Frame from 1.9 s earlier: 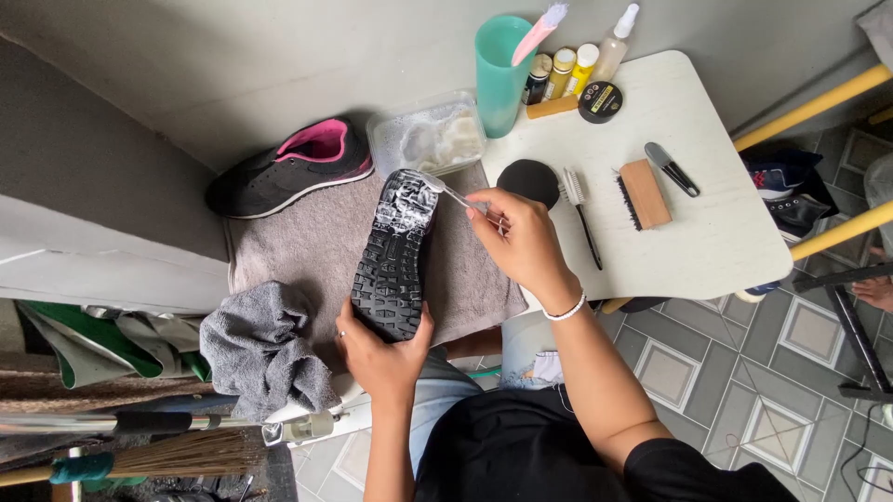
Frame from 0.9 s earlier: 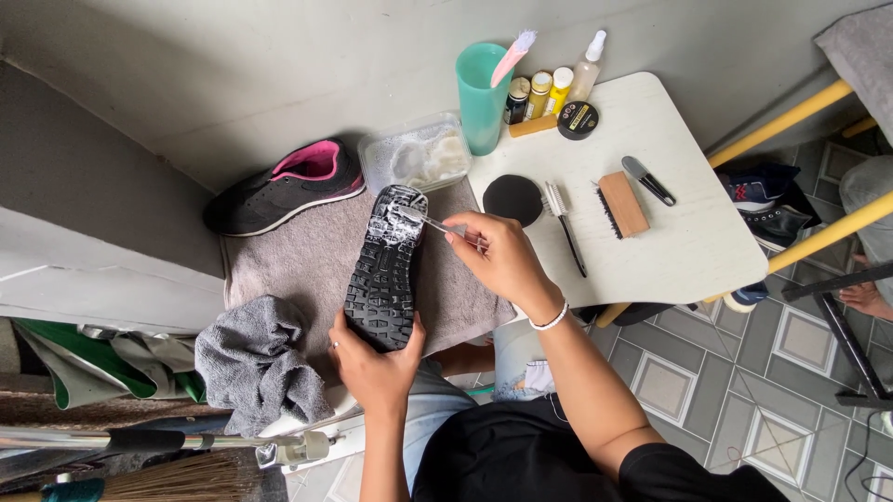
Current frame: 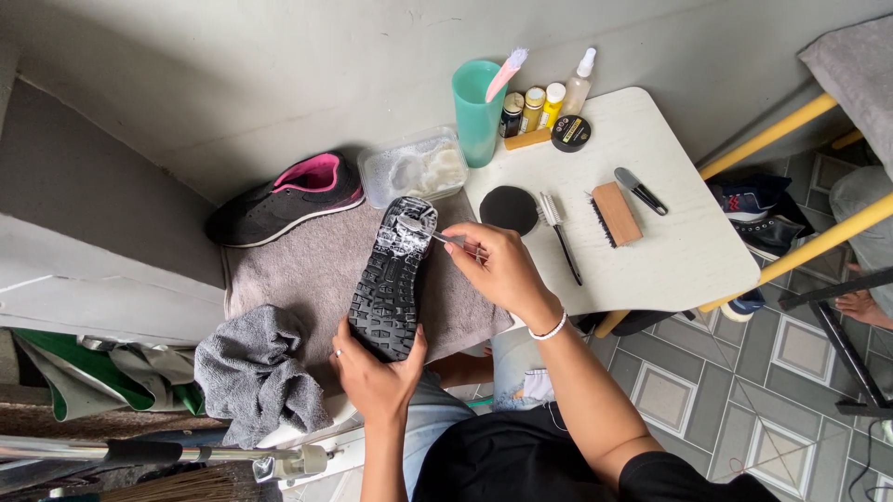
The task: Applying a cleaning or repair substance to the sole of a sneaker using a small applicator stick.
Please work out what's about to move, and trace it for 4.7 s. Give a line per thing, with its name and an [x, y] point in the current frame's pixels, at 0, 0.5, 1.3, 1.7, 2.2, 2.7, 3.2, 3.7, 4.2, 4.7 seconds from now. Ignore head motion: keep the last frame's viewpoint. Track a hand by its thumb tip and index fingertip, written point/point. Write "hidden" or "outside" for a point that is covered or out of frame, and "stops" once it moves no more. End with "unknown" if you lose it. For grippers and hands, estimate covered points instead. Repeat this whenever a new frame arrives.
clear-handled toothbrush: [440, 237] [448, 235] [451, 237] [445, 243] [447, 228] [429, 240] [419, 243] [436, 222] [454, 225] [451, 243]
right hand: [447, 246]/[443, 238] [455, 246]/[451, 236] [458, 246]/[454, 240] [454, 250]/[450, 249] [445, 232]/[446, 232] [430, 246]/[430, 247] [430, 246]/[425, 244] [438, 227]/[435, 230] [455, 228]/[453, 230] [462, 250]/[456, 248]

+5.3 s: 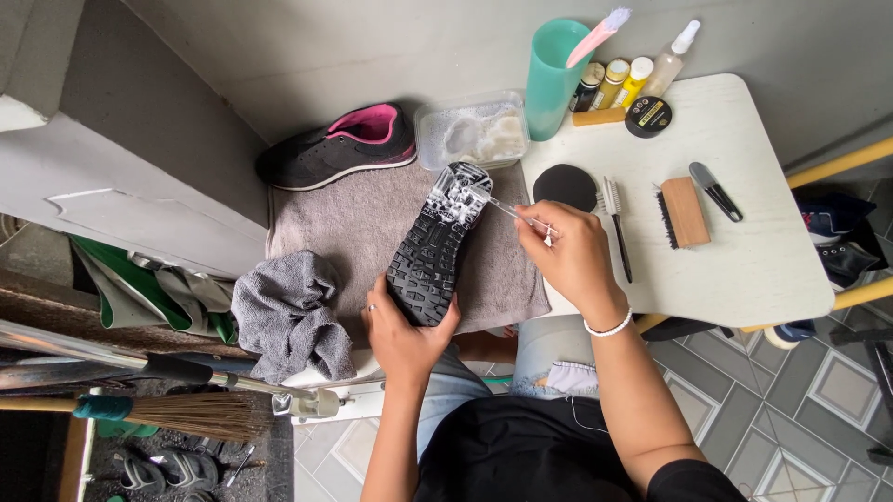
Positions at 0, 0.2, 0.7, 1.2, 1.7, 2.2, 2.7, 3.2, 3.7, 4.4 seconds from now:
clear-handled toothbrush: [511, 211] [512, 213] [518, 210] [501, 222] [512, 203] [499, 206] [511, 206] [499, 206] [501, 193] [495, 200]
right hand: [521, 222]/[517, 217] [519, 224]/[517, 220] [527, 219]/[521, 215] [516, 232]/[508, 227] [516, 214]/[516, 209] [516, 212]/[507, 214] [521, 216]/[515, 208] [507, 213]/[501, 208] [503, 196]/[501, 195] [495, 206]/[495, 204]

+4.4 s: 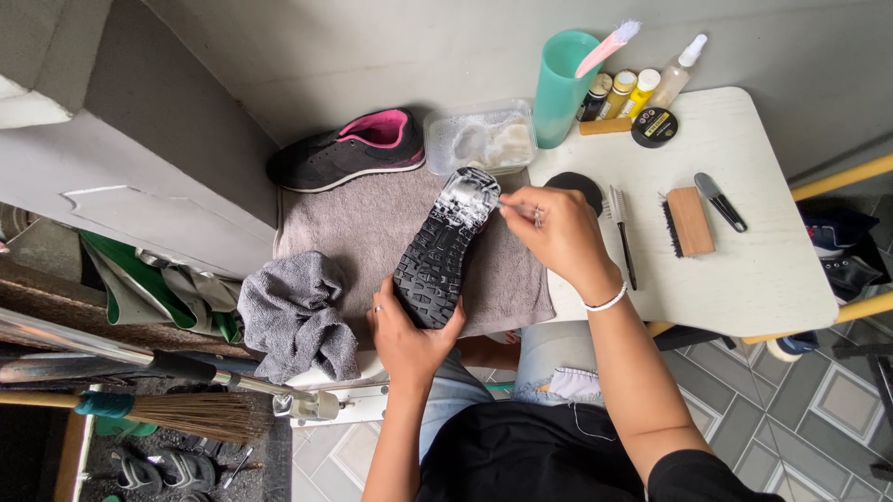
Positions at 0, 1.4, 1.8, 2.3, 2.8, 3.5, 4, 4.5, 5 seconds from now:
clear-handled toothbrush: [502, 205] [509, 193] [506, 201] [502, 205] [518, 209] [514, 223] [523, 197] [520, 203] [518, 194]
right hand: [502, 210]/[502, 208] [515, 200]/[512, 197] [507, 205]/[505, 201] [508, 211]/[506, 208] [526, 218]/[524, 215] [527, 234]/[522, 228] [536, 208]/[532, 202] [526, 212]/[525, 207] [525, 203]/[523, 200]

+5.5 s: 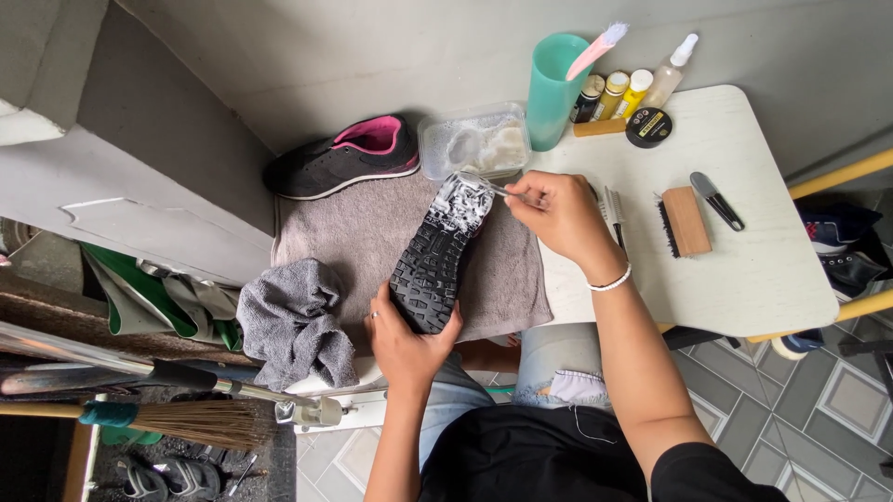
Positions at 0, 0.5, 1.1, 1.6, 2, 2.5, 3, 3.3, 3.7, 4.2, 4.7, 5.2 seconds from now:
clear-handled toothbrush: [504, 192] [500, 186] [496, 212] [487, 209] [481, 214] [492, 213] [505, 221] [509, 225] [513, 223] [501, 232] [494, 210] [507, 200]
right hand: [515, 199]/[514, 197] [506, 193]/[504, 188] [503, 213]/[499, 217] [498, 216]/[497, 215] [488, 219]/[486, 223] [503, 219]/[508, 221] [514, 228]/[518, 234] [520, 236]/[519, 242] [520, 236]/[523, 236] [509, 244]/[511, 249] [500, 215]/[503, 221] [514, 206]/[516, 207]

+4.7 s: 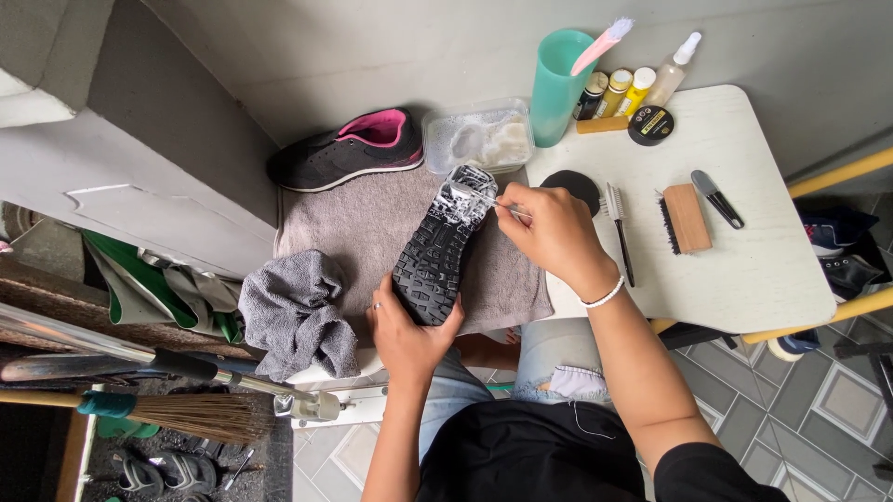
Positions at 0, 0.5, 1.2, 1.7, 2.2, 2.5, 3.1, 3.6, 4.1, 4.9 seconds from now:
clear-handled toothbrush: [497, 204] [511, 193] [484, 208] [502, 223] [519, 214] [516, 199] [504, 215] [514, 193] [483, 209] [483, 201]
right hand: [503, 208]/[506, 214] [518, 199]/[519, 200] [499, 213]/[498, 217] [512, 233]/[510, 230] [525, 222]/[526, 219] [522, 204]/[518, 201] [517, 223]/[515, 224] [523, 202]/[522, 201] [499, 219]/[495, 216] [494, 211]/[492, 209]

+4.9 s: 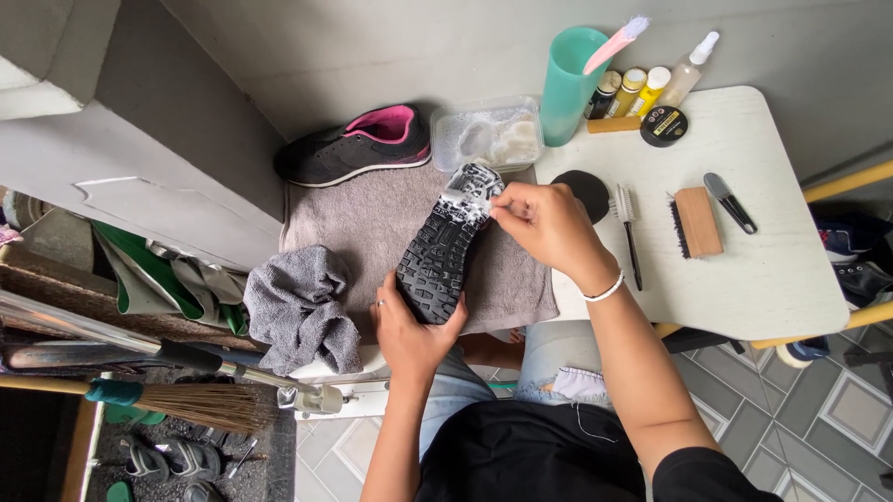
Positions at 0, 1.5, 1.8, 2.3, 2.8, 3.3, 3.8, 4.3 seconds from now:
clear-handled toothbrush: [488, 201] [511, 213] [504, 223] [514, 210] [501, 189] [501, 189] [507, 185] [488, 203]
right hand: [500, 211]/[498, 209] [518, 226]/[518, 225] [514, 240]/[515, 239] [522, 224]/[520, 221] [503, 199]/[506, 202] [507, 199]/[505, 203] [513, 194]/[514, 196] [503, 211]/[503, 211]

